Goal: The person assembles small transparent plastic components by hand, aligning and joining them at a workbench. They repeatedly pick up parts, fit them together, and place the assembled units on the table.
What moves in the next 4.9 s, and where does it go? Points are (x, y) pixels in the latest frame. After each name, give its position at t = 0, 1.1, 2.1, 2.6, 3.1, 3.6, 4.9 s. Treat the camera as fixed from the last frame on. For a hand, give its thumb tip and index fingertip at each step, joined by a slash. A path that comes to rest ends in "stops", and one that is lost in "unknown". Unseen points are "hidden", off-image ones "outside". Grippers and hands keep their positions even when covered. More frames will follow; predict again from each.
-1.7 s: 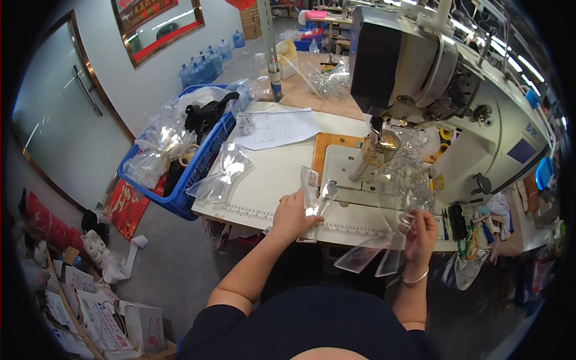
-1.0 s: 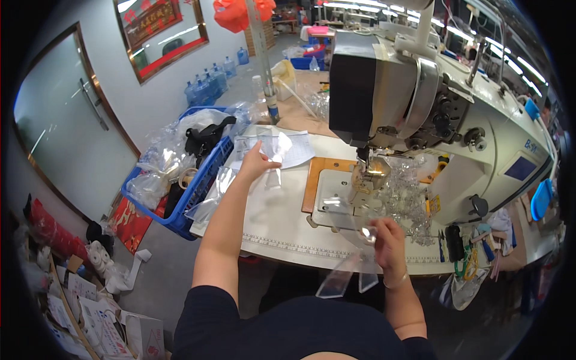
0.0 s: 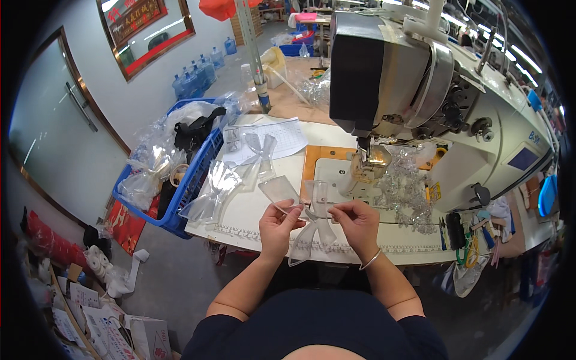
flat clear plastic bow cutout: hidden hidden (325, 230) (325, 254) (320, 211) (324, 213) (328, 220)
rhinestone bow ornament: hidden hidden hidden hidden (398, 185) (391, 189) (384, 221)
left hand: (296, 210)/(292, 201) (308, 213)/(294, 190) (311, 219)/(313, 200) (315, 247)/(328, 230) (319, 208)/(320, 200) (329, 210)/(333, 202) (329, 220)/(330, 211)
right hand: (330, 211)/(335, 207) (323, 210)/(329, 188) (335, 190)/(329, 185) (321, 199)/(318, 192) (390, 193)/(395, 192) (387, 202)/(392, 188) (389, 223)/(391, 213)

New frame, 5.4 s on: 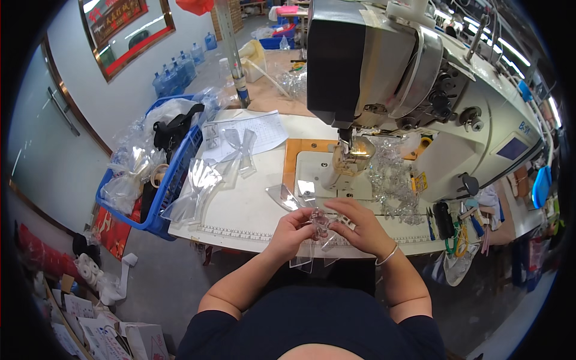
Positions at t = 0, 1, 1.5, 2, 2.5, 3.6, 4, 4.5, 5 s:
flat clear plastic bow cutout: (312, 222) (311, 212) (317, 217) (315, 216) (304, 220) (322, 254) (324, 251) (322, 249) (301, 211)
rhinestone bow ornament: (321, 222) (313, 209) (323, 211) (320, 213) (304, 220) (322, 256) (324, 255) (322, 252) (305, 212)
left hand: (316, 226)/(322, 214) (313, 209)/(316, 203) (314, 214)/(317, 207) (313, 218)/(315, 208) (312, 224)/(308, 217) (309, 262)/(318, 263) (308, 262)/(321, 264) (311, 256)/(322, 257) (305, 206)/(303, 199)
right hand: (331, 227)/(328, 205) (316, 216)/(315, 204) (332, 216)/(328, 205) (327, 217)/(327, 209) (318, 223)/(330, 209) (327, 243)/(341, 236) (326, 245)/(344, 237) (327, 239)/(342, 226) (325, 223)/(341, 188)

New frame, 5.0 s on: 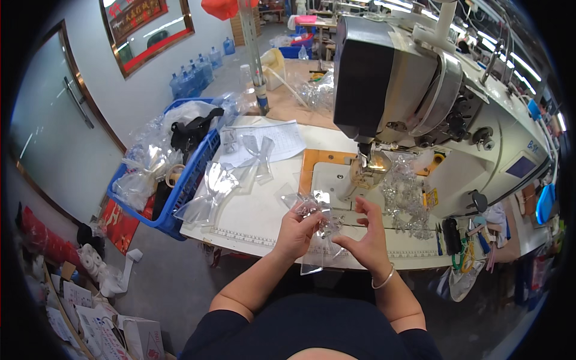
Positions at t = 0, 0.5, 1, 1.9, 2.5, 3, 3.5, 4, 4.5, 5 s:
flat clear plastic bow cutout: (315, 220) (307, 217) (328, 208) (331, 211) (331, 215) (325, 217) (321, 218) (324, 232) (323, 239) (323, 243)
rhinestone bow ornament: (320, 221) (315, 222) (334, 209) (339, 214) (334, 215) (324, 221) (321, 218) (328, 234) (324, 238) (322, 240)
left hand: (319, 216)/(318, 209) (316, 223)/(314, 212) (335, 214)/(334, 203) (318, 208)/(330, 209) (329, 224)/(329, 212) (322, 225)/(320, 209) (314, 214)/(311, 199) (313, 231)/(319, 234) (312, 237)/(323, 250) (313, 239)/(308, 239)
right hand: (338, 233)/(356, 200) (338, 220)/(345, 201) (333, 217)/(337, 208) (337, 213)/(341, 216) (332, 215)/(337, 216) (337, 219)/(336, 199) (335, 229)/(331, 210) (355, 225)/(334, 221) (332, 248)/(331, 238) (331, 240)/(335, 241)

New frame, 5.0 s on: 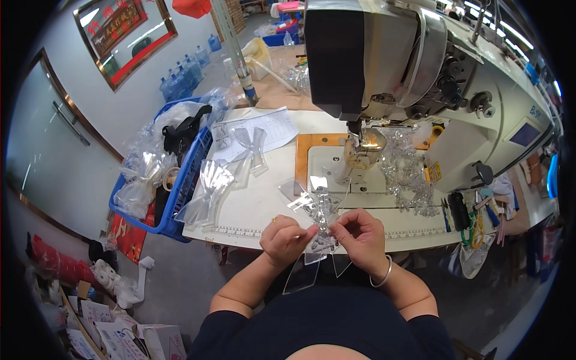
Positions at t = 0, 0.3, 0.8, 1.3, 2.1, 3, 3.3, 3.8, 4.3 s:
flat clear plastic bow cutout: (323, 230) (322, 228) (323, 229) (324, 228) (321, 221) (327, 227) (327, 227) (325, 229) (328, 217)
rhinestone bow ornament: (322, 228) (322, 227) (324, 228) (325, 227) (328, 219) (327, 226) (327, 226) (323, 227) (330, 217)
left hand: (314, 227)/(307, 228) (311, 232)/(312, 211) (315, 230)/(315, 209) (317, 232)/(316, 212) (317, 222)/(314, 204) (320, 229)/(320, 215) (319, 229)/(318, 216) (323, 231)/(318, 212) (326, 222)/(324, 209)
right hand: (331, 227)/(336, 227) (330, 230)/(335, 228) (331, 229)/(336, 228) (333, 229)/(339, 228) (343, 230)/(348, 229) (334, 229)/(340, 227) (334, 228)/(341, 227) (330, 229)/(336, 227) (335, 199)/(333, 211)

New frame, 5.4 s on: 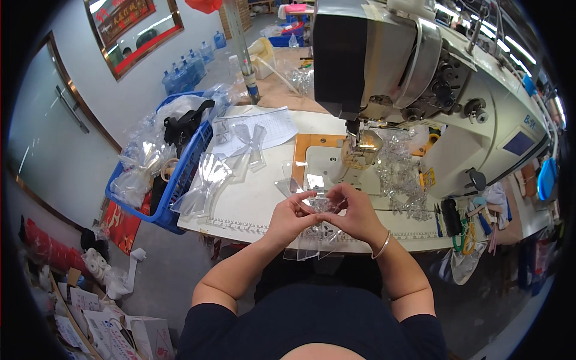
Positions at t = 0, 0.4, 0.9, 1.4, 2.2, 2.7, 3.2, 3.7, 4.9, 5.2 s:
flat clear plastic bow cutout: (320, 209) (324, 217) (339, 193) (345, 171) (348, 154) (350, 146) (349, 147) (350, 148) (306, 197) (314, 197)
rhinestone bow ornament: (321, 208) (324, 215) (337, 192) (345, 173) (346, 156) (348, 147) (347, 148) (349, 150) (307, 196) (314, 196)
left hand: (320, 217)/(314, 194) (327, 225)/(327, 199) (341, 199)/(341, 184) (341, 165)/(342, 143) (347, 141)/(348, 139) (359, 119)/(362, 127) (358, 118)/(362, 132) (356, 120)/(359, 128) (297, 195)/(288, 183) (303, 198)/(293, 177)
right hand: (322, 212)/(331, 202) (328, 221)/(329, 219) (344, 191)/(347, 188) (353, 164)/(356, 167) (360, 148)/(366, 153) (364, 145)/(366, 147) (370, 143)/(373, 156) (368, 141)/(368, 137) (320, 204)/(324, 192) (326, 201)/(333, 185)

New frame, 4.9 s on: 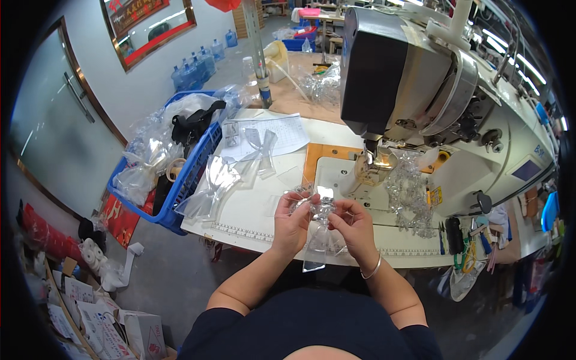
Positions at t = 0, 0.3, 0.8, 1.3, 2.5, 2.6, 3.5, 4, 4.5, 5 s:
flat clear plastic bow cutout: (315, 209) (323, 210) (325, 212) (327, 214) (323, 210) (323, 210) (325, 211) (326, 214) (325, 216) (327, 212)
rhinestone bow ornament: (316, 208) (323, 208) (324, 211) (325, 212) (321, 209) (322, 209) (324, 210) (326, 213) (325, 215) (327, 210)
left hand: (306, 207)/(298, 193) (313, 210)/(303, 188) (312, 212)/(309, 193) (320, 217)/(310, 195) (322, 210)/(309, 196) (322, 209)/(309, 195) (323, 211)/(313, 198) (312, 211)/(317, 198) (318, 217)/(318, 200) (319, 217)/(322, 208)
right hand: (329, 217)/(333, 205) (334, 215)/(343, 199) (337, 213)/(346, 201) (339, 215)/(346, 204) (332, 216)/(337, 209) (331, 216)/(337, 208) (335, 216)/(338, 215) (339, 215)/(345, 216) (343, 215)/(350, 215) (338, 213)/(342, 208)

